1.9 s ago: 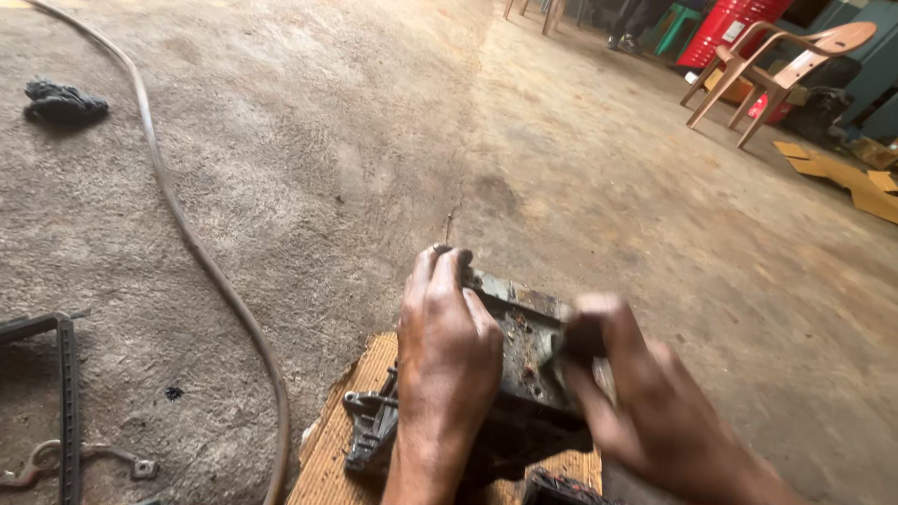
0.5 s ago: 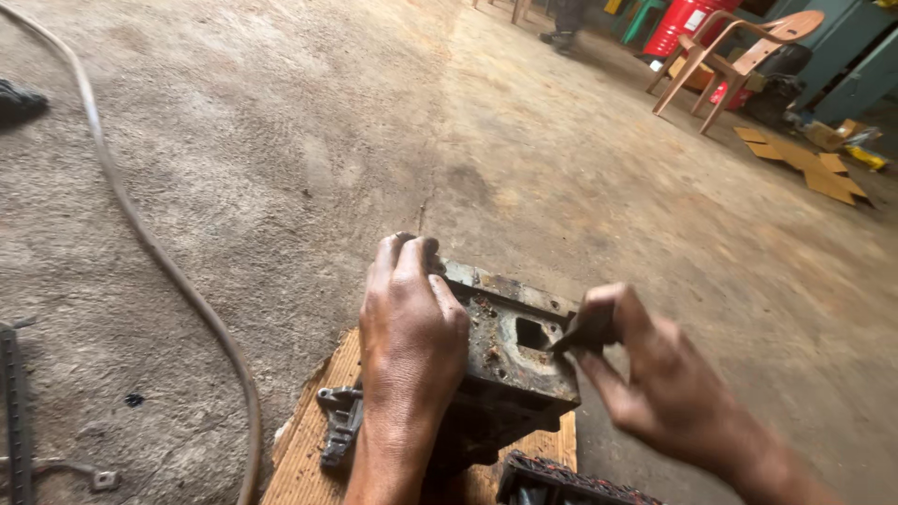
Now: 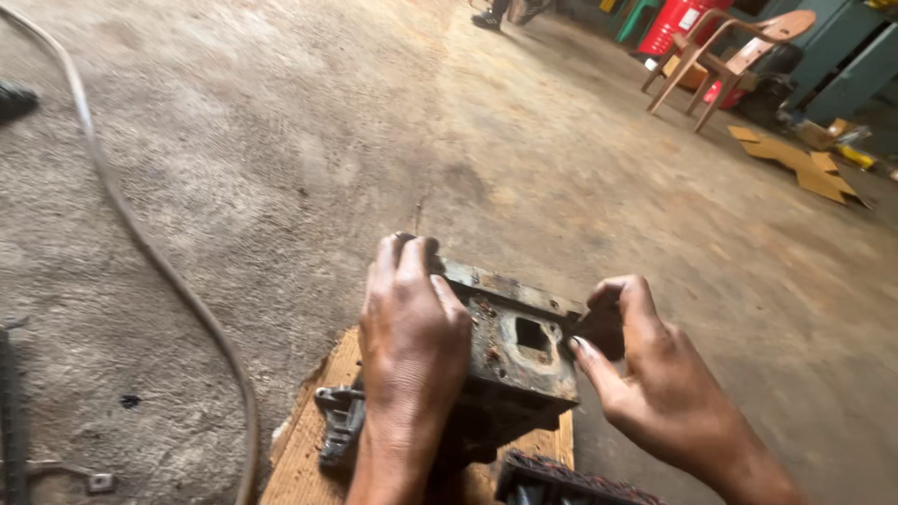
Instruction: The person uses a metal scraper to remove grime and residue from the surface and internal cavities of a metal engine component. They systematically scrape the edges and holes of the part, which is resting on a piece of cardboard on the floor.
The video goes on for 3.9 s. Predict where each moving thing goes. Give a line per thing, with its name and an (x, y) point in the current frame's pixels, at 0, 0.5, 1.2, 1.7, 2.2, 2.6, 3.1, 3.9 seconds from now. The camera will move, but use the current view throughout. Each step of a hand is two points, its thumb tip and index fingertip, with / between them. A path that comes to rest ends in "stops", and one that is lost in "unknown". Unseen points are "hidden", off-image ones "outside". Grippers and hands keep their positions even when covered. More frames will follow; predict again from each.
flat metal scraper blade: (595, 325) (594, 327) (547, 322) (595, 309) (602, 331) (603, 363) (577, 361) (579, 289)
left hand: (421, 274)/(431, 255) (426, 276)/(431, 250) (429, 271)/(430, 248) (429, 276)/(429, 250) (432, 276)/(437, 258) (434, 275)/(435, 255) (439, 277)/(441, 249) (431, 290)/(410, 245)
right hand: (580, 350)/(601, 312) (571, 344)/(594, 318) (549, 301)/(544, 320) (610, 323)/(588, 315) (594, 354)/(580, 350) (585, 365)/(573, 368) (568, 368)/(569, 365) (572, 286)/(565, 297)

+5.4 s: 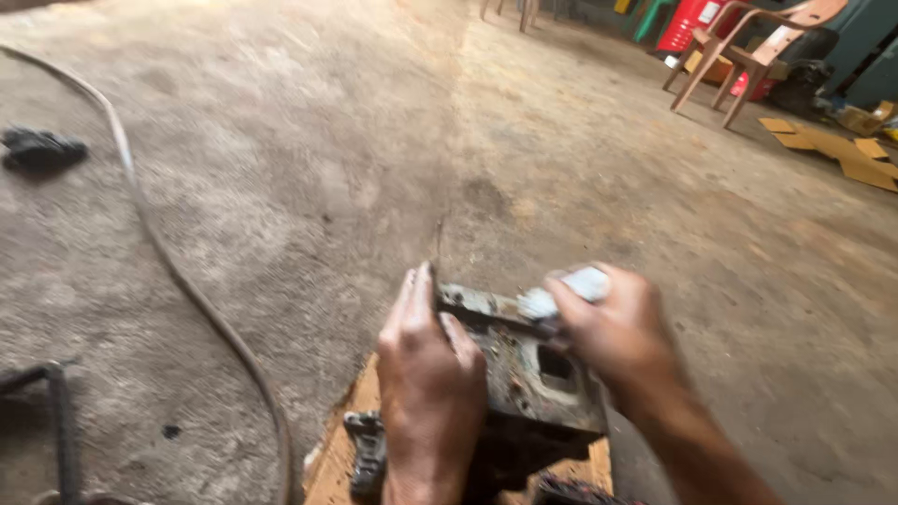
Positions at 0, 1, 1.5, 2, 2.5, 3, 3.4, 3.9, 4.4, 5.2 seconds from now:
grimy metal engine cylinder head: (502, 407) (492, 401) (492, 401) (492, 382) (486, 395) (452, 366) (482, 354) (370, 344) (375, 385) (525, 425)
flat metal scraper blade: (564, 293) (576, 298) (548, 292) (594, 344) (550, 416) (516, 422) (506, 412) (469, 418) (523, 420) (659, 334)
left hand: (439, 309)/(417, 265) (430, 312)/(408, 264) (430, 313)/(405, 269) (505, 358)/(460, 297) (515, 443)/(501, 306) (455, 357)/(456, 290) (456, 332)/(435, 264) (385, 272)/(357, 271) (326, 308)/(288, 285) (354, 430)/(352, 414)
right hand: (549, 282)/(543, 293) (562, 288)/(559, 296) (532, 276)/(529, 288) (603, 366)/(586, 352) (555, 418)/(539, 399) (533, 433)/(509, 416) (516, 427)/(501, 414) (485, 424)/(463, 427) (530, 402)/(500, 401) (687, 358)/(664, 356)

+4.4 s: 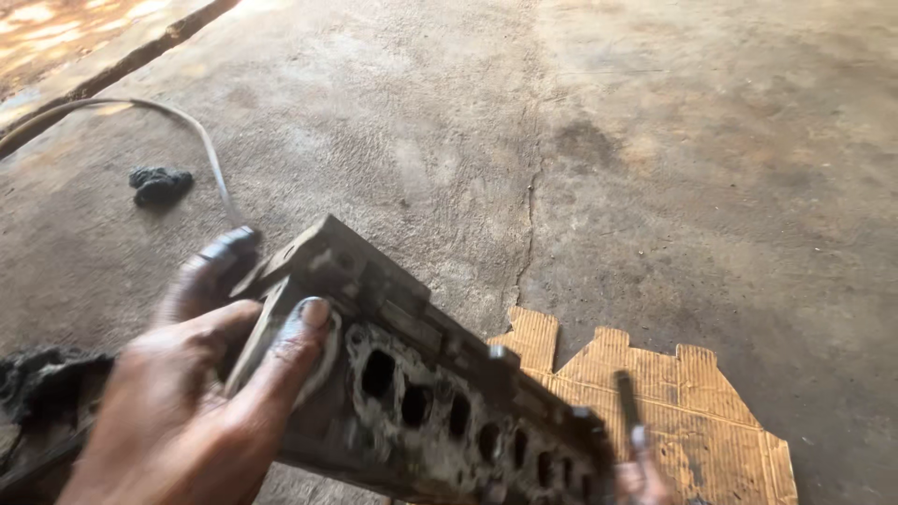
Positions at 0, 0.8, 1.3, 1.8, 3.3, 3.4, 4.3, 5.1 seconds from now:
grimy metal engine cylinder head: (421, 393) (631, 420) (608, 430) (586, 427) (575, 422) (570, 423) (556, 420) (543, 416)
flat metal scraper blade: (630, 410) (843, 288) (713, 321) (680, 380) (584, 400) (566, 402) (479, 406) (468, 495)
left hand: (308, 335)/(280, 308) (439, 419)/(438, 400) (437, 410)/(427, 406) (447, 389)/(443, 370) (419, 384)/(440, 375) (420, 379)/(443, 373) (405, 384)/(430, 375) (403, 377)/(426, 374)
right hand: (636, 390)/(600, 384) outside/(854, 321) (728, 314)/(721, 318) (682, 383)/(707, 371) (590, 395)/(628, 376) (571, 397)/(602, 377) (478, 415)/(495, 410) outside/(485, 502)

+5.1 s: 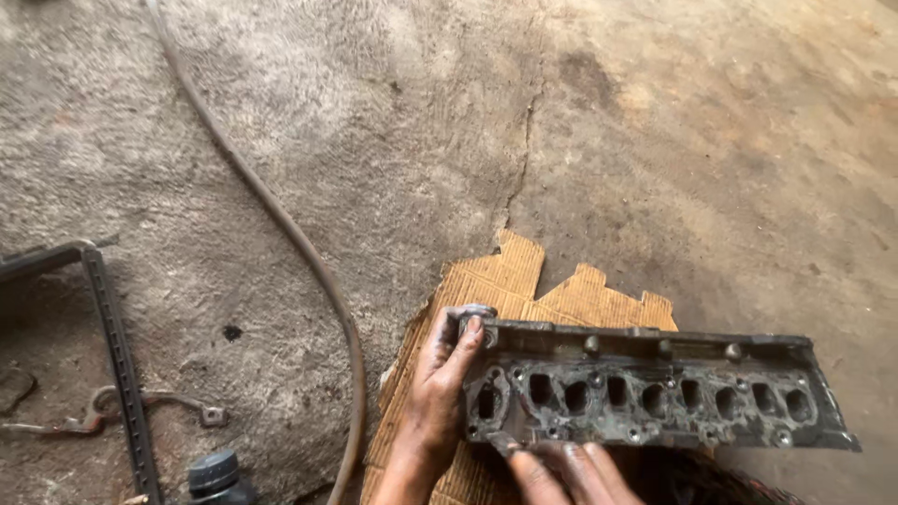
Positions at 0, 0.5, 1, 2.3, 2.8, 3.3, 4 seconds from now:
flat metal scraper blade: (508, 447) (516, 465) (517, 423) (525, 387) (493, 449) (489, 440) (507, 459)
left hand: (473, 324)/(489, 322) (472, 324)/(485, 332) (469, 326)/(487, 327) (475, 340)/(490, 341) (476, 337)/(488, 336) (475, 337)/(488, 338) (469, 335)/(486, 326)
right hand: (535, 474)/(529, 456) (511, 485)/(507, 456) (538, 455)/(514, 405) (563, 413)/(517, 374) (511, 500)/(501, 459) (501, 456)/(483, 414) (506, 484)/(502, 442)

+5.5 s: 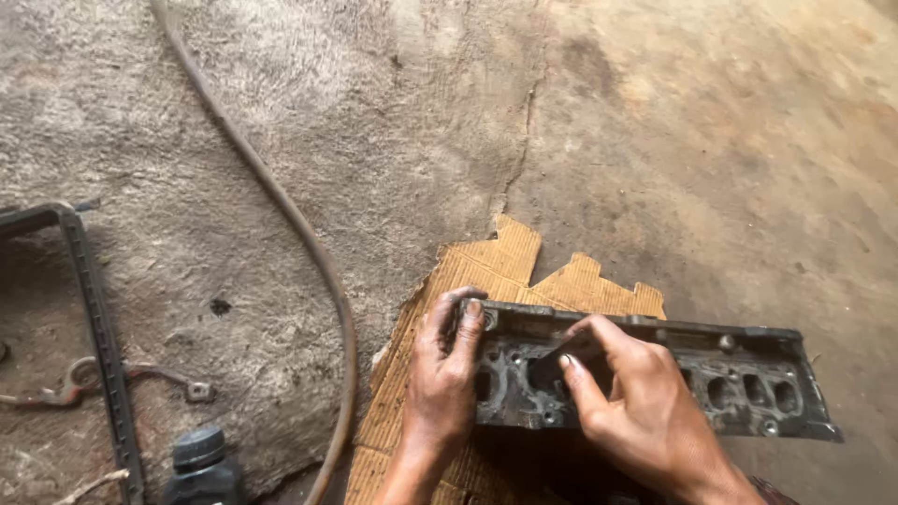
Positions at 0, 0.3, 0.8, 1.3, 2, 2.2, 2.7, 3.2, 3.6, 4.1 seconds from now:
grimy metal engine cylinder head: (638, 370) (640, 371) (643, 373) (645, 373) (643, 377) (643, 381) (645, 382) (655, 381) (655, 374) (645, 380)
flat metal scraper blade: (556, 362) (535, 360) (518, 381) (532, 373) (525, 434) (597, 436) (578, 405) (561, 394) (565, 386) (595, 351)
left hand: (473, 304)/(483, 291) (470, 304)/(487, 298) (473, 308)/(486, 301) (473, 305)/(483, 297) (468, 309)/(478, 301) (470, 312)/(472, 300) (471, 315)/(466, 301) (477, 315)/(474, 300) (480, 306)/(466, 287) (470, 314)/(471, 303)
right hand: (566, 367)/(565, 354) (542, 368)/(537, 362) (537, 369)/(532, 365) (542, 383)/(536, 365) (527, 431)/(531, 420) (608, 428)/(612, 418) (582, 396)/(581, 391) (573, 401)/(581, 387) (575, 391)/(581, 377) (575, 344)/(574, 351)

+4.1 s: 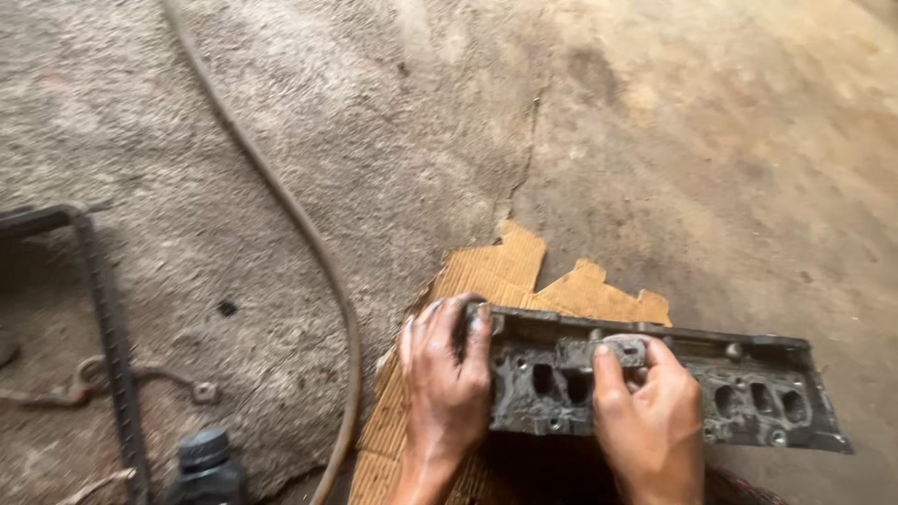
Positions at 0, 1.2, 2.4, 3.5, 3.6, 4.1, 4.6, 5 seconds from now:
flat metal scraper blade: (600, 352) (636, 364) (607, 437) (627, 399) (613, 402) (591, 404) (696, 384) (667, 370)
left hand: (477, 313)/(477, 303) (470, 321)/(464, 304) (469, 314)/(466, 300) (480, 324)/(485, 307) (477, 317)/(479, 292) (480, 315)/(473, 292) (509, 329)/(494, 299) (535, 336)/(507, 299)
right hand: (581, 345)/(579, 352) (617, 350)/(626, 347) (615, 435)/(627, 430) (640, 422)/(646, 395) (629, 437)/(625, 405) (620, 439)/(600, 400) (699, 380)/(722, 364) (657, 374)/(660, 357)

